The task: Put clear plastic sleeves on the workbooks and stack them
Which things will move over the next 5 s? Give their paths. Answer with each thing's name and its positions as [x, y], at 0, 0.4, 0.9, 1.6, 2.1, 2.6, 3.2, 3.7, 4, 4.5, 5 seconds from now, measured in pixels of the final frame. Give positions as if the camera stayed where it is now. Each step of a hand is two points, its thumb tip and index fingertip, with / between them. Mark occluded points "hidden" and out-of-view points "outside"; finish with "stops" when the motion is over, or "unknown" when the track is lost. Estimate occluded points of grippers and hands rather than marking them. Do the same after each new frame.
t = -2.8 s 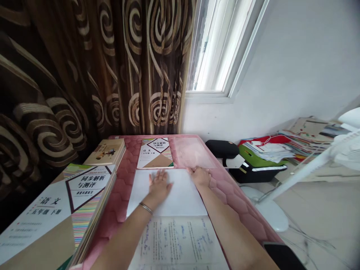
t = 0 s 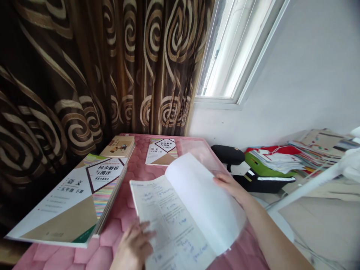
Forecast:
blue and white math workbook in a clear plastic sleeve: [184, 214] [188, 204] [187, 204] [166, 205] stops
left hand: [151, 250]/[154, 255] [132, 205]/[142, 207] [143, 190]/[141, 187] [141, 186]/[143, 187] [144, 190]/[143, 189] [144, 190]/[141, 191] [140, 194]/[144, 185] [141, 194]/[143, 187] stops
right hand: [211, 179]/[216, 185] [227, 189]/[228, 191] unknown

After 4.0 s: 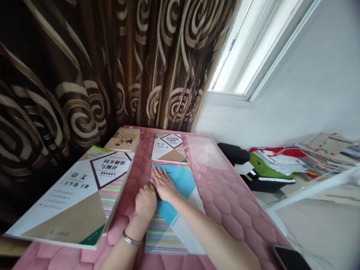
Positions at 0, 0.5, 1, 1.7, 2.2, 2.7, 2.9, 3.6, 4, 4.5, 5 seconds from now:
blue and white math workbook in a clear plastic sleeve: [175, 204] [177, 204] [177, 205] [176, 204] [177, 204] [183, 200] [192, 199] [180, 198] stops
left hand: [149, 190]/[150, 185] [150, 189]/[150, 185] [149, 188]/[150, 185] [156, 196]/[147, 191] [161, 194]/[156, 200] [163, 188]/[172, 194] [147, 178]/[155, 178] [154, 192]/[153, 183] [174, 191]/[170, 179] [171, 172]/[166, 163] [169, 175]/[165, 165]
right hand: [153, 180]/[153, 170] [166, 233]/[167, 206] outside/[142, 244] [164, 196]/[163, 182] [177, 191]/[178, 180] [170, 176]/[169, 174] [188, 171]/[182, 165] [198, 184]/[194, 179] [196, 186]/[195, 179] [196, 185]/[195, 179] [178, 176]/[178, 167]

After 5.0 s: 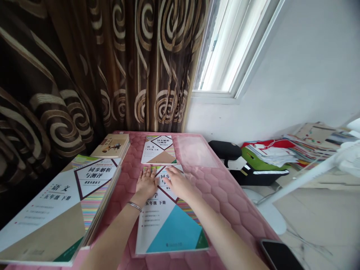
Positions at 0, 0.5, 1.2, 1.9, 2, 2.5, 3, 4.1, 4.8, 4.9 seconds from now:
blue and white math workbook in a clear plastic sleeve: [168, 203] [166, 204] [166, 203] [168, 201] [167, 202] [168, 186] [166, 178] stops
left hand: [157, 178]/[154, 169] [157, 176]/[155, 167] [152, 232]/[154, 209] [139, 218]/[147, 206] [137, 216]/[146, 206] [140, 202]/[145, 197] [143, 189]/[147, 186] [147, 203]/[150, 202] [151, 210]/[152, 203] [145, 210]/[147, 201]
right hand: [165, 179]/[165, 170] [174, 175]/[178, 167] [171, 179]/[175, 170] [190, 210]/[189, 200] [190, 200]/[189, 196] [188, 184]/[188, 189] [182, 177]/[186, 174] [184, 200]/[183, 197] [169, 212]/[169, 206] [176, 212]/[175, 205]

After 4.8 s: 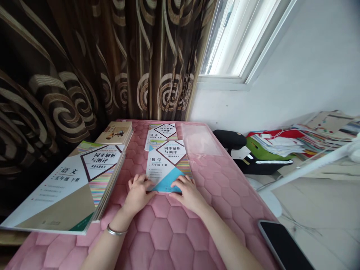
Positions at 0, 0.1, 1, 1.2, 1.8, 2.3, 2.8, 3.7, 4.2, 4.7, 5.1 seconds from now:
blue and white math workbook in a clear plastic sleeve: [169, 164] [168, 164] [168, 164] [168, 164] [169, 165] [168, 165] [168, 165] [168, 166] [164, 172] [159, 175] [157, 178]
left hand: [154, 192]/[156, 186] [149, 192]/[151, 184] [147, 186]/[151, 181] [148, 185]/[151, 182] [147, 187]/[150, 185] [155, 191]/[162, 188] [149, 192]/[152, 186] [145, 187]/[148, 180] [133, 192]/[140, 185] [125, 190]/[133, 185] [122, 186]/[129, 185]
right hand: [172, 194]/[172, 189] [178, 194]/[178, 188] [193, 182]/[191, 179] [193, 181]/[196, 186] [190, 185]/[195, 182] [184, 190]/[188, 186] [184, 194]/[186, 190] [194, 194]/[192, 189] [184, 177]/[185, 176] [173, 153]/[172, 150] [177, 159]/[177, 156]

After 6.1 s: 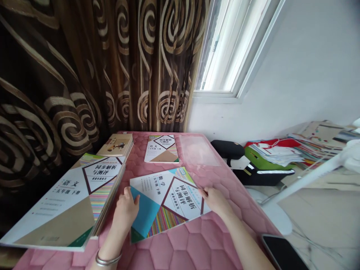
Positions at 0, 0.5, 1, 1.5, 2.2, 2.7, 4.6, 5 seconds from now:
blue and white math workbook in a clear plastic sleeve: [168, 200] [171, 183] [170, 182] [171, 182] [170, 181] [171, 182] [171, 182] [168, 183]
left hand: [135, 194]/[129, 189] [141, 182]/[143, 174] [164, 202]/[167, 198] [166, 203]/[170, 201] [143, 201]/[150, 199] [137, 200]/[145, 200] [137, 203]/[148, 199] [140, 203]/[147, 199]
right hand: [201, 189]/[203, 196] [203, 186]/[205, 192] [203, 185]/[205, 191] [168, 205]/[172, 202] [205, 205]/[204, 204] [210, 205]/[206, 203] [191, 177]/[187, 177] [178, 165]/[177, 164]

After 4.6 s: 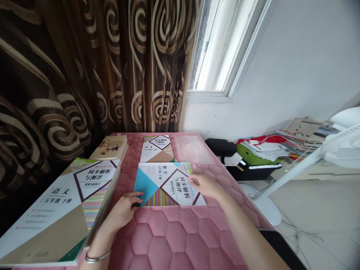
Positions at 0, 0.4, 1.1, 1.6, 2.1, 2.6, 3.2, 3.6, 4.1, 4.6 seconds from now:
blue and white math workbook in a clear plastic sleeve: [168, 184] [164, 185] [168, 214] [167, 215] [165, 178] stops
left hand: [133, 207]/[144, 202] [136, 207]/[143, 202] [135, 202]/[133, 194] [134, 213]/[133, 201] [144, 170]/[143, 166] [144, 178]/[148, 175] [151, 201]/[158, 201] [165, 211]/[167, 207] [144, 208]/[147, 204] [142, 208]/[147, 205]
right hand: [187, 178]/[184, 178] [174, 165]/[173, 165] [188, 203]/[194, 210] [185, 197]/[191, 206] [181, 172]/[184, 178] [182, 174]/[184, 175] [185, 192]/[181, 194] [168, 209]/[168, 205] [187, 206]/[185, 203] [192, 209]/[187, 202]

